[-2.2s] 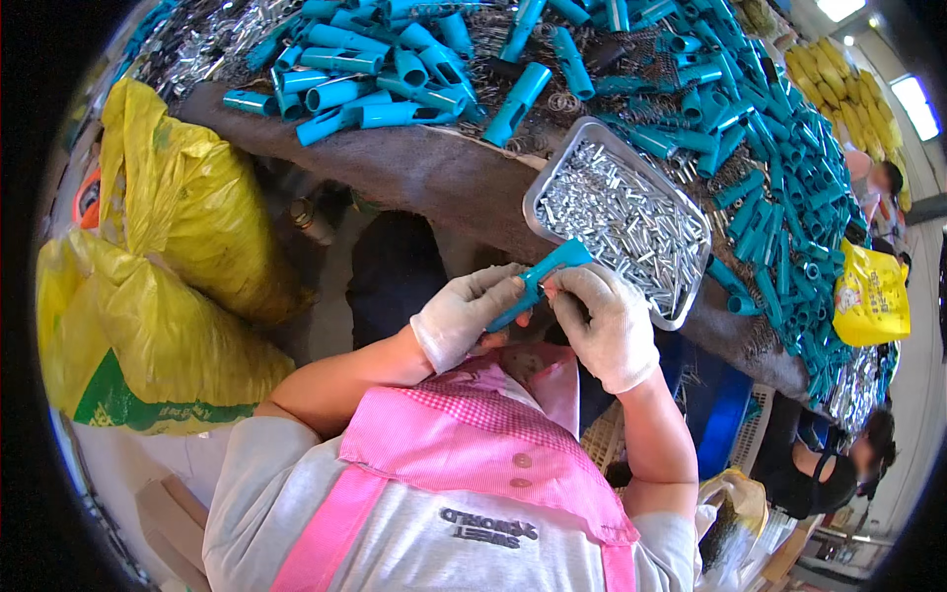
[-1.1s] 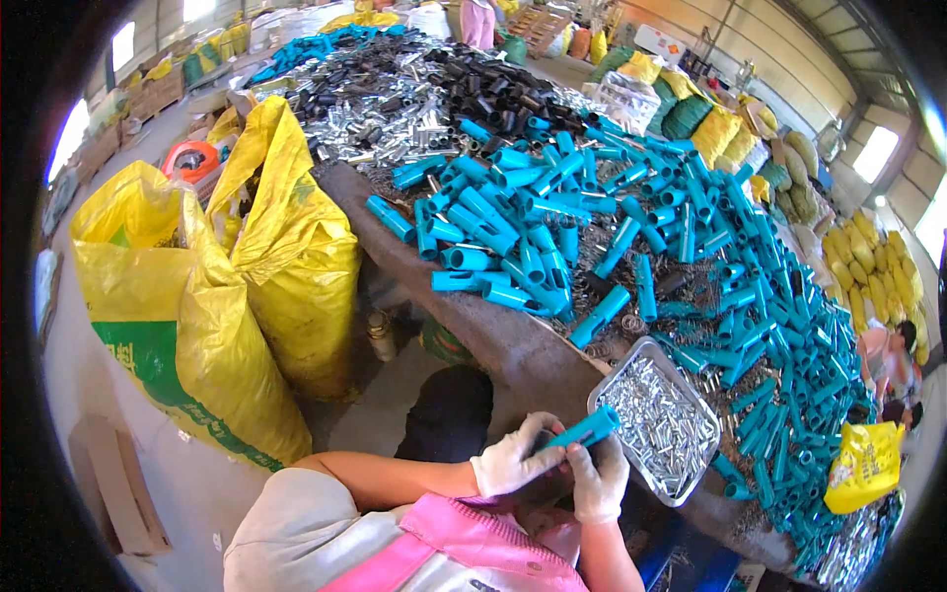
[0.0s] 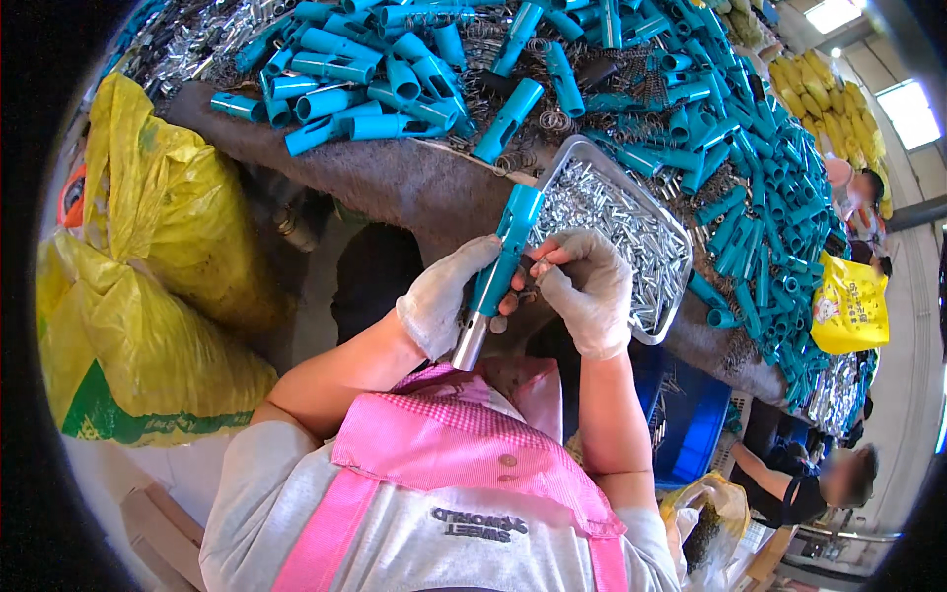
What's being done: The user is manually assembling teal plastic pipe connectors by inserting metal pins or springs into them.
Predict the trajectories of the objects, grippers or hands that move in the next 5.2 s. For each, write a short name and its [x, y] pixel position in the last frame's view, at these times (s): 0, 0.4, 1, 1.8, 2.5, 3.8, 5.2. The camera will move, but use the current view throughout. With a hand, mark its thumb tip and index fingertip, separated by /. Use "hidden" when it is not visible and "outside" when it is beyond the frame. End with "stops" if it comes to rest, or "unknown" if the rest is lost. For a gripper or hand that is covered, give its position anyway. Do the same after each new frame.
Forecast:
teal slotted tube with metal barrel: [505, 252] [511, 262] [515, 272] [499, 249] [509, 251] [434, 201] [462, 253]
small metal pin: [534, 262] [526, 269] [522, 280] [519, 284] [532, 256] hidden hidden
left hand: [492, 242]/[515, 259] [498, 256]/[514, 259] [507, 272]/[516, 273] [497, 278]/[499, 261] [483, 226]/[530, 244] [419, 192]/[446, 204] [459, 271]/[463, 259]
right hand: [542, 271]/[553, 262] [524, 284]/[528, 271] [524, 287]/[533, 286] [536, 266]/[531, 270] [544, 269]/[545, 264] [620, 52]/[632, 60] [610, 75]/[606, 46]

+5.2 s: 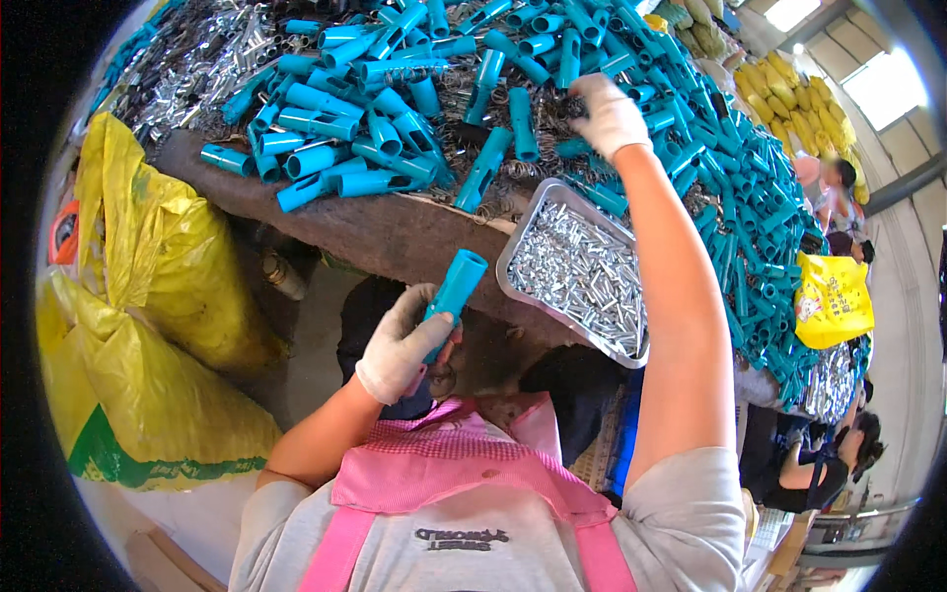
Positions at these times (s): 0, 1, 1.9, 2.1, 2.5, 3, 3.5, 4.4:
teal slotted tube with metal barrel: [450, 300] [484, 338] [485, 354] [477, 355] [470, 265] [433, 265] [541, 307] [436, 415]
black grip sleeve: [574, 107] [520, 325] [513, 351] [502, 353] [460, 279] [429, 283] [529, 319] [463, 411]
coil spring: hidden hidden [558, 355] [549, 355] [486, 237] [429, 248] [573, 282] [512, 409]
teal pistol-grip handle: hidden hidden hidden hidden hidden [720, 104] [598, 280] [571, 415]
left hand: [449, 318]/[451, 306] [488, 357]/[500, 297] [510, 381]/[509, 328] [496, 374]/[510, 330] [487, 303]/[477, 270] [470, 296]/[450, 262] [542, 344]/[530, 288] [455, 439]/[468, 407]
right hand: [576, 115]/[571, 87] [533, 334]/[528, 289] [578, 362]/[570, 340] [558, 369]/[555, 346] [673, 208]/[675, 191] [716, 108]/[739, 114] [638, 274]/[596, 258] [569, 432]/[562, 396]

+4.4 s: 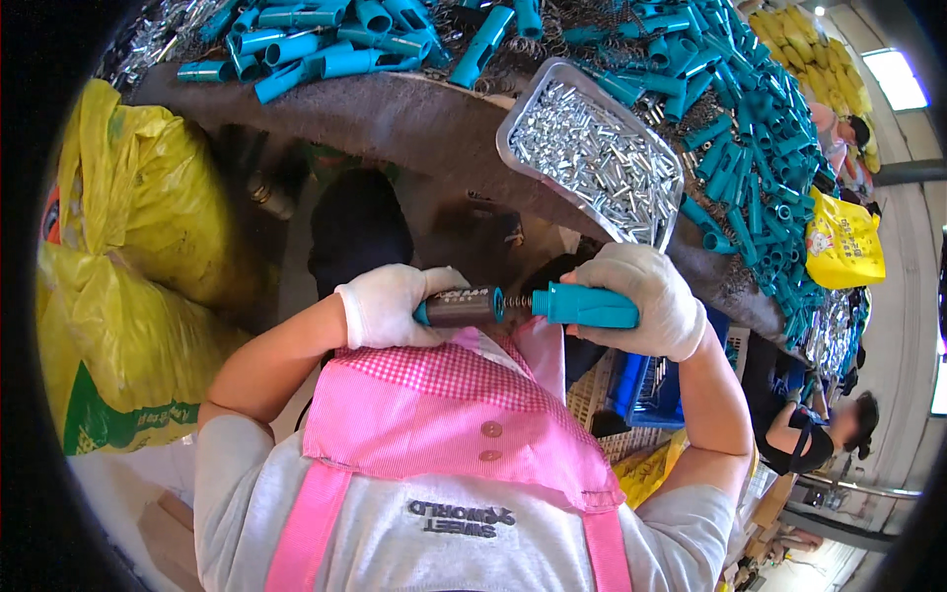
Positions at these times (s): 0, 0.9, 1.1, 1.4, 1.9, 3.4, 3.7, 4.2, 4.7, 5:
teal slotted tube with metal barrel: [429, 311] [418, 323] [428, 290] [457, 319] [446, 281] [464, 66] [457, 102] [525, 218] [487, 242] [473, 240]
black grip sleeve: [460, 306] [469, 330] [462, 288] [488, 316] [475, 272] [506, 170] [455, 177] [483, 246] [435, 232] [405, 224]
teal pistol-grip handle: [586, 306] [546, 333] [567, 303] [587, 318] [565, 280] [552, 249] [466, 262] [422, 262] [334, 226] [297, 216]
short metal nozzle: hidden hidden hidden hidden hidden hidden [684, 148] [698, 159] [594, 237] [568, 241]
left hand: [451, 338]/[466, 301] [441, 336]/[454, 307] [444, 309]/[458, 274] [471, 337]/[483, 295] [466, 309]/[479, 270] [503, 68]/[512, 56] [435, 64]/[484, 70] [540, 224]/[548, 218] [514, 260]/[529, 222] [488, 255]/[500, 219]
right hand: [582, 328]/[575, 282] [544, 352]/[525, 342] [584, 300]/[554, 271] [624, 227]/[614, 204] [656, 250]/[639, 189] [530, 269]/[501, 207] [686, 145]/[687, 146] [696, 166]/[709, 145] [599, 256]/[597, 225] [572, 256]/[562, 225]

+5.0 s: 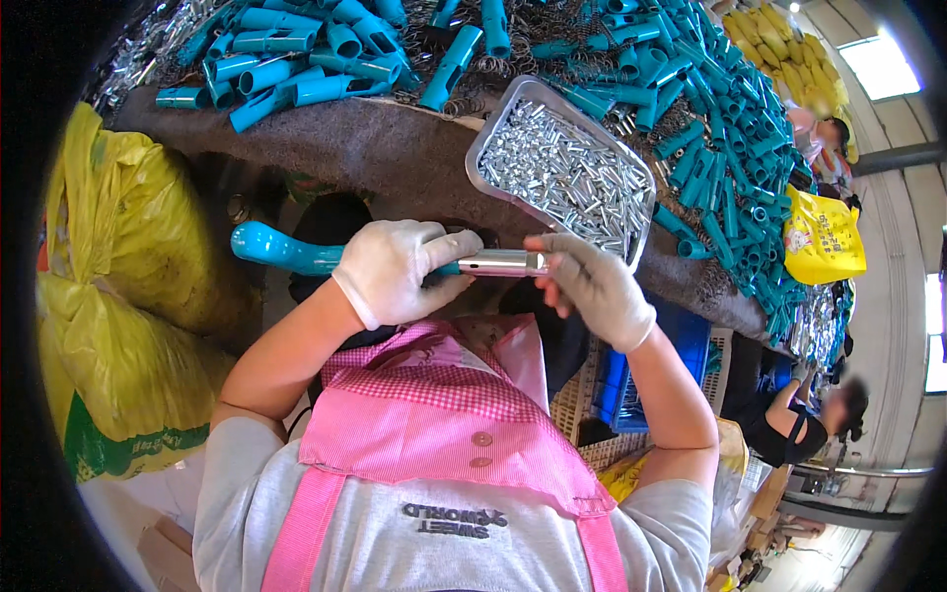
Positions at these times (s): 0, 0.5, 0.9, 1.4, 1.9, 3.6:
teal slotted tube with metal barrel: [447, 266] [433, 257] [434, 265] [424, 263] [396, 292] [445, 323]
black grip sleeve: [381, 254] [340, 243] hidden hidden hidden [457, 335]
teal pistol-grip handle: [277, 249] [257, 236] [262, 244] [261, 237] [245, 273] [485, 360]
short metal nozzle: [540, 263] [529, 275] [517, 263] [504, 263] [480, 289] hidden
left hand: [463, 281]/[473, 245] [435, 280]/[457, 245] [441, 277]/[457, 245] [431, 280]/[443, 246] [416, 306]/[419, 278] [441, 324]/[445, 318]
right hand: [545, 278]/[534, 248] [530, 275]/[514, 254] [520, 277]/[511, 237] [512, 267]/[501, 241] [485, 291]/[475, 264] [479, 369]/[494, 345]

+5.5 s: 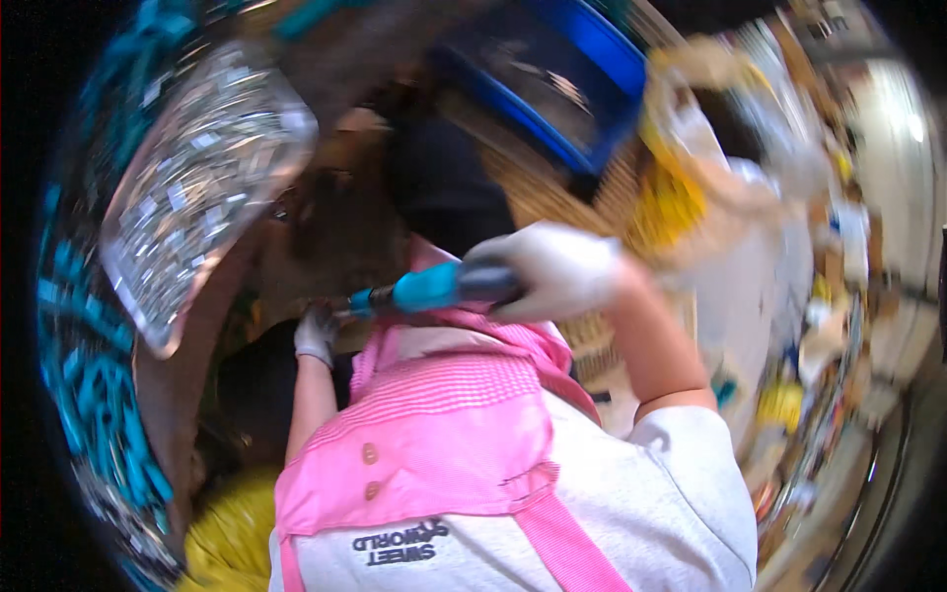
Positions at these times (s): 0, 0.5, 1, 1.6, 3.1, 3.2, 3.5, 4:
teal slotted tube with metal barrel: [360, 302] [635, 388] hidden hidden hidden hidden hidden hidden
teal pistol-grip handle: [451, 284] [646, 393] hidden hidden hidden hidden hidden hidden
left hand: [350, 318]/[355, 306] [339, 307]/[340, 290] [286, 423]/[264, 427] [333, 441]/[316, 443] [363, 436]/[358, 415] [365, 437]/[360, 417] [396, 444]/[386, 430] [420, 453]/[408, 446]
right hand: [504, 324]/[491, 288] [636, 396]/[639, 402] [587, 362]/[590, 357] [574, 263]/[572, 250] [302, 118]/[296, 118] [296, 119]/[290, 119] [234, 160]/[233, 158] [134, 202]/[136, 191]

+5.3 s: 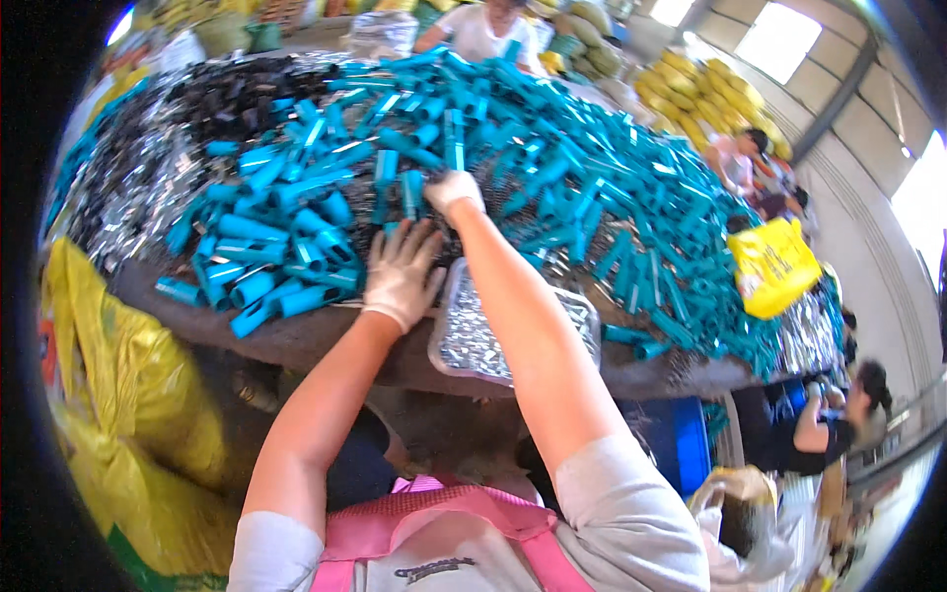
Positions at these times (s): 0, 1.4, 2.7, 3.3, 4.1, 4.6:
slotted metal barrel: hidden hidden [434, 386] [477, 410] [532, 439] [512, 439]
narrow metal inner tube: hidden [552, 259] [485, 447] [484, 466] [498, 468] [485, 464]
left hand: [431, 273]/[431, 236] [437, 252]/[454, 229] [408, 354]/[420, 345] [476, 394]/[490, 382] [520, 445]/[525, 436] [500, 442]/[505, 434]
right hand: [423, 185]/[436, 188] [559, 266]/[555, 245] [461, 433]/[457, 417] [502, 441]/[490, 447] [570, 428]/[566, 413] [623, 470]/[627, 476]

